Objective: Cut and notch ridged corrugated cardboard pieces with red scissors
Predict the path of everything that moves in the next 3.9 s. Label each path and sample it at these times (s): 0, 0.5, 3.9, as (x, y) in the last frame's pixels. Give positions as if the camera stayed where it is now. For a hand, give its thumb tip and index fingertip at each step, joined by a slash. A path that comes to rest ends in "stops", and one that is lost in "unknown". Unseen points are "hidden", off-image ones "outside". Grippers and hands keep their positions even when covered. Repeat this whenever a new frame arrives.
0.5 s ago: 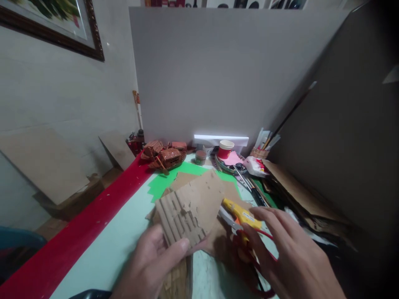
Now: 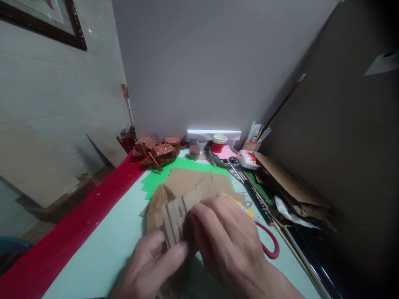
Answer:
partly peeled corrugated cardboard piece: (190, 209) (192, 217) (189, 218)
red-handled scissors: (261, 234) (261, 234) (227, 213)
right hand: (202, 218)/(192, 224) (232, 201)/(221, 201) (210, 248)/(223, 206)

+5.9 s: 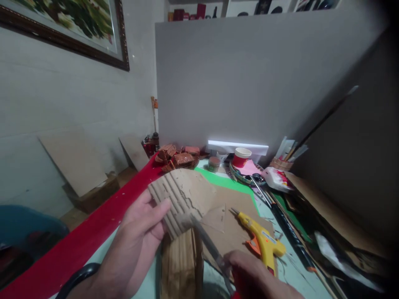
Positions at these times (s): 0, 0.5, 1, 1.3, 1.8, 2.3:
partly peeled corrugated cardboard piece: (183, 199) (184, 199) (196, 223) (213, 241) (213, 247) (221, 250)
red-handled scissors: hidden hidden hidden (255, 245) (262, 251) (276, 246)
left hand: (171, 192)/(168, 172) (174, 196)/(170, 177) (189, 222)/(182, 197) (208, 250)/(190, 205) (221, 258)/(210, 222) (212, 256)/(199, 217)

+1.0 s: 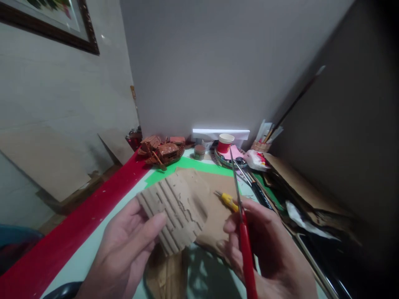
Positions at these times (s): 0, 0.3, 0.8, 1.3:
partly peeled corrugated cardboard piece: (176, 208) (193, 222) (192, 227) (200, 228)
red-handled scissors: hidden (230, 219) (237, 223) (249, 217)
left hand: (167, 208)/(162, 185) (185, 230)/(171, 192) (197, 236)/(191, 205) (190, 235)/(181, 202)

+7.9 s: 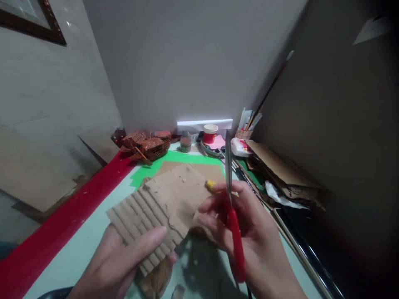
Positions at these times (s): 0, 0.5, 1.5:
partly peeled corrugated cardboard piece: (164, 212) (154, 217) (163, 221)
red-handled scissors: (231, 209) (196, 229) (212, 227)
right hand: (198, 215)/(208, 194) (194, 239)/(198, 207) (175, 240)/(195, 206)

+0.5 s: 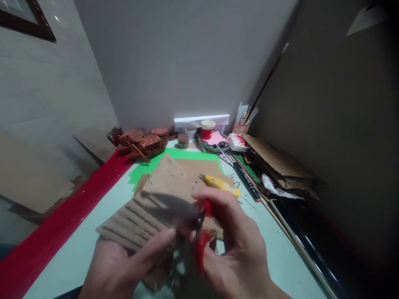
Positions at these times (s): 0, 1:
partly peeled corrugated cardboard piece: (153, 211) (162, 214)
red-handled scissors: (195, 220) (210, 217)
left hand: (179, 221)/(172, 197) (179, 219)/(168, 187)
right hand: (193, 230)/(196, 198) (174, 230)/(193, 198)

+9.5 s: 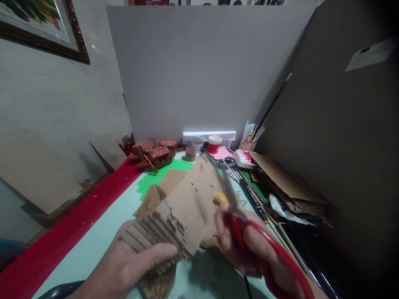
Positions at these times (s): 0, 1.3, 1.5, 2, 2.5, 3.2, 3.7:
partly peeled corrugated cardboard piece: (178, 212) (190, 238) (188, 237) (198, 242) (176, 232) (177, 239) (187, 246)
red-handled scissors: (237, 218) (223, 237) (235, 233) (255, 216) (254, 212) (220, 241) (244, 219)
left hand: (183, 236)/(190, 219) (183, 230)/(182, 218) (187, 230)/(177, 211) (186, 234)/(177, 217) (167, 218)/(157, 203) (183, 232)/(181, 233) (187, 233)/(181, 231)
right hand: (237, 217)/(217, 232) (203, 241)/(210, 226) (205, 227)/(215, 218) (215, 211)/(233, 210) (223, 209)/(234, 207) (197, 241)/(204, 223) (212, 215)/(223, 211)

